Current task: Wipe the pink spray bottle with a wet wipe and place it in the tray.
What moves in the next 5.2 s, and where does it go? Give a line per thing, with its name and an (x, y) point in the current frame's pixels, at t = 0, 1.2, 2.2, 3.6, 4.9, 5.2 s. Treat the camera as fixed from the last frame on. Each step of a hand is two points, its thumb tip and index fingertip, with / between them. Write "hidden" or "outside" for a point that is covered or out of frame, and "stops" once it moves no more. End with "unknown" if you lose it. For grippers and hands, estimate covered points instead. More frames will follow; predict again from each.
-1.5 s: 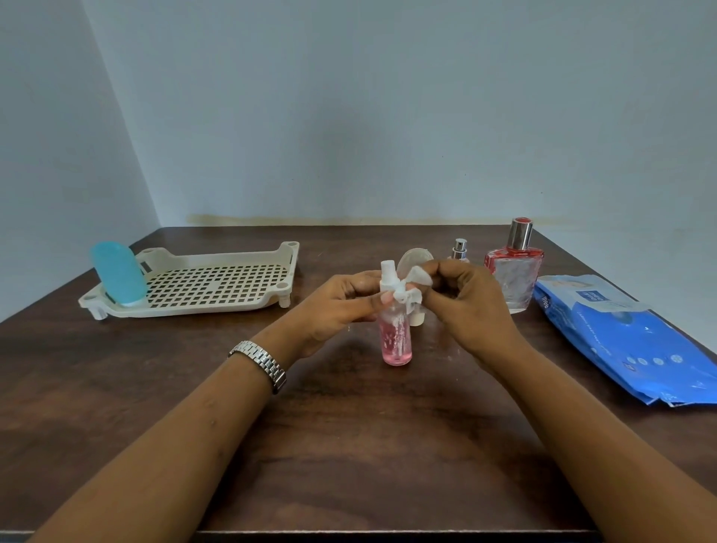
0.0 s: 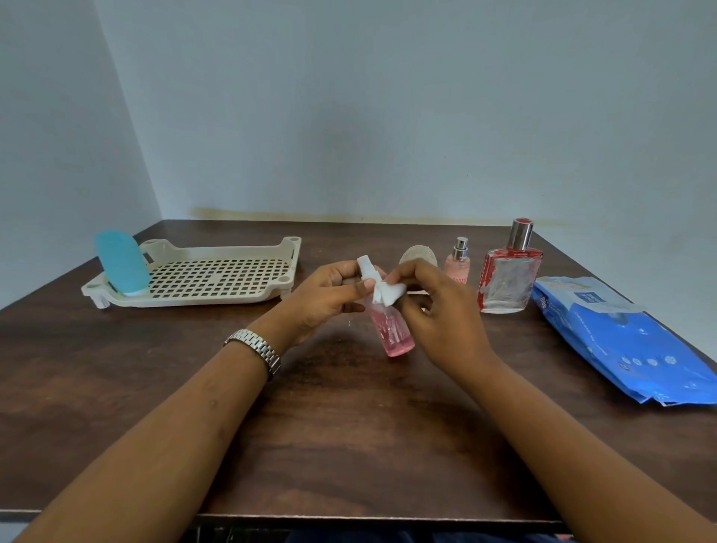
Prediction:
pink spray bottle with white nozzle: (387, 317) (369, 314) (367, 314) (370, 309) (377, 313) (380, 315)
white wet wipe: (390, 292) (406, 310) (393, 324) hidden (396, 322) (387, 305)
left hand: (380, 280)/(386, 274) (354, 284)/(364, 282) (350, 288)/(362, 281) (363, 280)/(368, 280) (360, 289)/(368, 280) (368, 290)/(372, 281)
right hand: (391, 293)/(386, 279) (402, 311)/(387, 300) (391, 331)/(379, 323) (393, 341)/(371, 328) (404, 318)/(405, 320) (396, 302)/(397, 302)

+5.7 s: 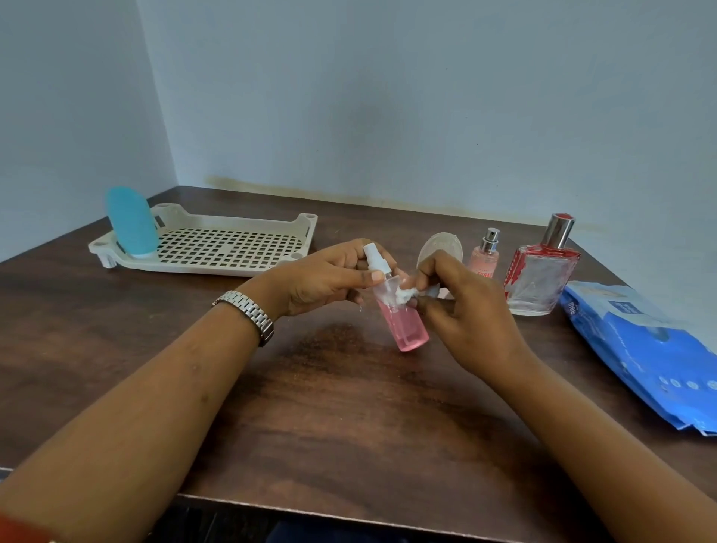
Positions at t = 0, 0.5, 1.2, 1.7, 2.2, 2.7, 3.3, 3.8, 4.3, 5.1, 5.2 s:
white wet wipe: (408, 294) (398, 293) (402, 312) (394, 300) hidden hidden hidden hidden (382, 292) (387, 287) (391, 290)
left hand: (390, 275)/(392, 266) (390, 279)/(397, 274) (386, 273)/(392, 274) (384, 265)/(383, 267) (384, 265)/(385, 268) (386, 265)/(385, 268) (390, 262)/(376, 269) (387, 257)/(373, 268) (382, 257)/(373, 267) (384, 256)/(375, 267) (386, 256)/(379, 270)
right hand: (413, 295)/(420, 291) (408, 294)/(396, 282) (414, 315)/(395, 306) (406, 300)/(389, 297) (413, 370)/(395, 359) (392, 306)/(375, 295) (416, 343)/(395, 332) (413, 359)/(395, 351) (382, 286)/(370, 284) (391, 279)/(378, 276) (397, 286)/(384, 281)

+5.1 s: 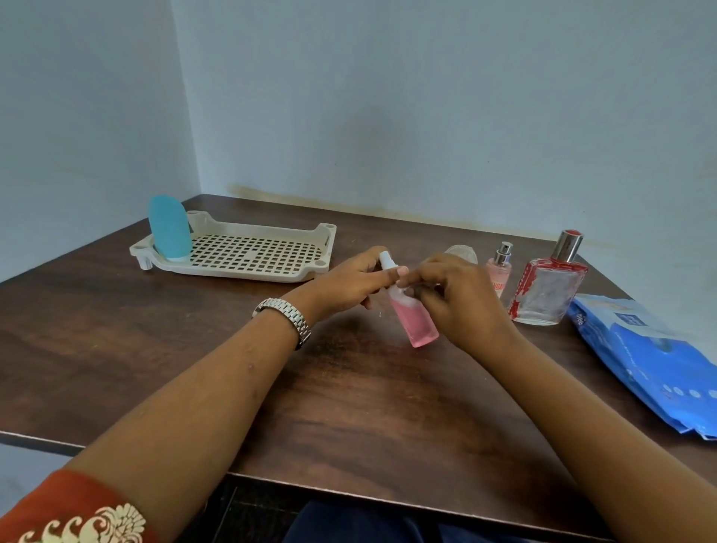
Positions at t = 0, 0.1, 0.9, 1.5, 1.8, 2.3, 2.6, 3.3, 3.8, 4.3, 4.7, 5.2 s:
pink spray bottle with white nozzle: (409, 306) (413, 308) (425, 318) (423, 318) (422, 315) (418, 317) (412, 312) (408, 319) (404, 314) stops
white wet wipe: (408, 293) (412, 296) (421, 302) (417, 291) (439, 324) (415, 294) (423, 315) (408, 293) (415, 321) (409, 318) (406, 321) (402, 325)
left hand: (405, 265)/(396, 275) (407, 265)/(400, 278) (418, 271)/(419, 286) (425, 266)/(414, 287) (424, 266)/(410, 287) (426, 261)/(399, 285) (419, 254)/(395, 282) (422, 259)/(389, 287) (408, 255)/(386, 283) stops
right hand: (412, 287)/(400, 283) (417, 293)/(406, 289) (425, 303)/(413, 293) (425, 288)/(413, 281) (448, 350)/(426, 341) (425, 289)/(411, 284) (431, 337)/(412, 327) (418, 302)/(405, 293) (423, 330)/(407, 333) (422, 352)/(404, 340) (429, 355)/(407, 346) (417, 355)/(398, 355)

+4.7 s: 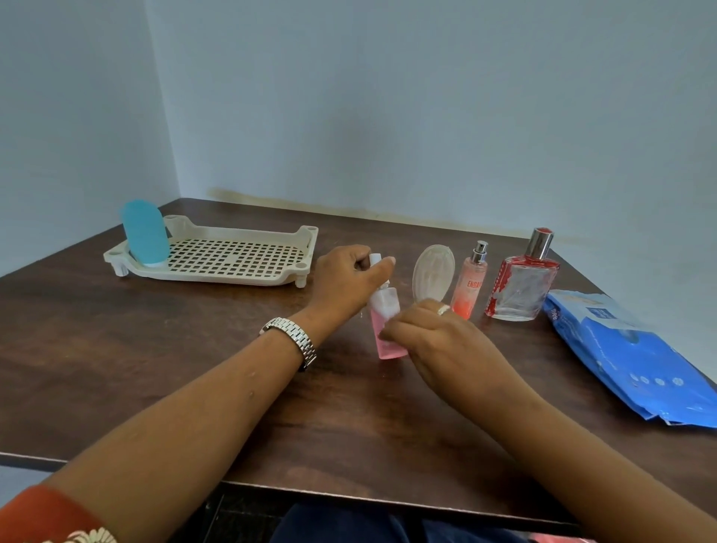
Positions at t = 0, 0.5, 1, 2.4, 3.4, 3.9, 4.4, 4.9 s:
pink spray bottle with white nozzle: (385, 312) (384, 312) (387, 317) (398, 317) (405, 314) (405, 318) (415, 309) (414, 309)
white wet wipe: (385, 321) (381, 325) (376, 296) (402, 290) (436, 292) (437, 299) (442, 294) (435, 317)
translucent white oval bottle: (432, 278) (432, 278) (432, 278) (432, 278) (432, 278) (432, 278) (432, 278) (457, 264)
left hand: (389, 257)/(366, 281) (390, 257)/(367, 282) (401, 258)/(367, 280) (407, 252)/(390, 281) (423, 259)/(418, 270) (421, 260)/(422, 272) (419, 262)/(428, 273) (433, 295)/(426, 277)
right hand: (408, 354)/(386, 345) (397, 354)/(377, 354) (393, 323)/(375, 308) (407, 286)/(396, 280) (426, 295)/(422, 281) (426, 296)/(420, 290) (433, 289)/(425, 282) (426, 298)/(428, 296)

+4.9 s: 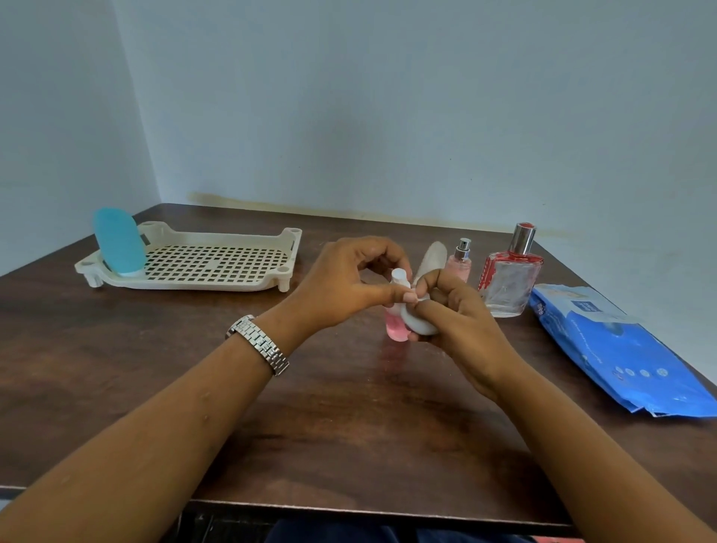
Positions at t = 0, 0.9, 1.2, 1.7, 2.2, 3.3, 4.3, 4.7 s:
pink spray bottle with white nozzle: (397, 310) (404, 316) (390, 307) (381, 285) (398, 271) (408, 275) (403, 274) (402, 287)
white wet wipe: (418, 317) (424, 308) (410, 310) (413, 288) (445, 265) hidden hidden (455, 281)
left hand: (415, 295)/(407, 276) (411, 277)/(418, 277) (392, 278)/(392, 265) (365, 246)/(362, 242) (392, 275)/(379, 257) (390, 295)/(395, 289) (411, 295)/(391, 288) (409, 306)/(394, 303)
right hand: (409, 298)/(411, 296) (409, 277)/(395, 273) (408, 294)/(392, 285) (416, 287)/(400, 282) (442, 264)/(439, 254) (407, 305)/(370, 279) (443, 265)/(440, 234) (433, 278)/(433, 249)

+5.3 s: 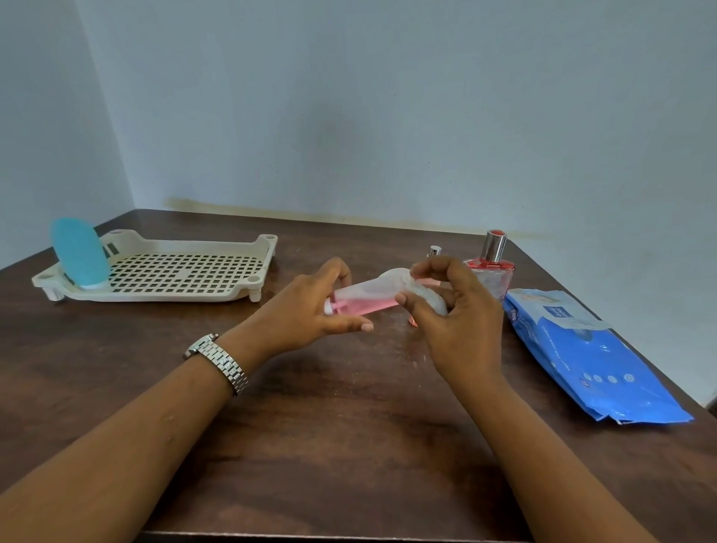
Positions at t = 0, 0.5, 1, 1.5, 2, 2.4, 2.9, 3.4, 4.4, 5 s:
pink spray bottle with white nozzle: (367, 296) (366, 297) (373, 305) (349, 254) (377, 278) (364, 291) (346, 293) (355, 293) (395, 332) (390, 323)
white wet wipe: (426, 297) (416, 297) (403, 284) (359, 283) hidden hidden hidden (393, 288) (427, 277) (435, 285)
left hand: (374, 323)/(354, 288) (376, 321)/(350, 297) (379, 286)/(385, 311) (350, 254)/(379, 273) (392, 296)/(400, 264) (390, 321)/(364, 263) (356, 258)/(336, 285) (351, 259)/(350, 288) (404, 342)/(416, 330) (405, 343)/(386, 300)
right hand: (398, 291)/(412, 269) (394, 288)/(394, 256) (399, 282)/(390, 244) (366, 302)/(355, 276) (352, 317)/(352, 315) (362, 316)/(377, 337) (390, 322)/(376, 277) (388, 296)/(381, 272) (421, 269)/(407, 263) (425, 274)/(427, 262)

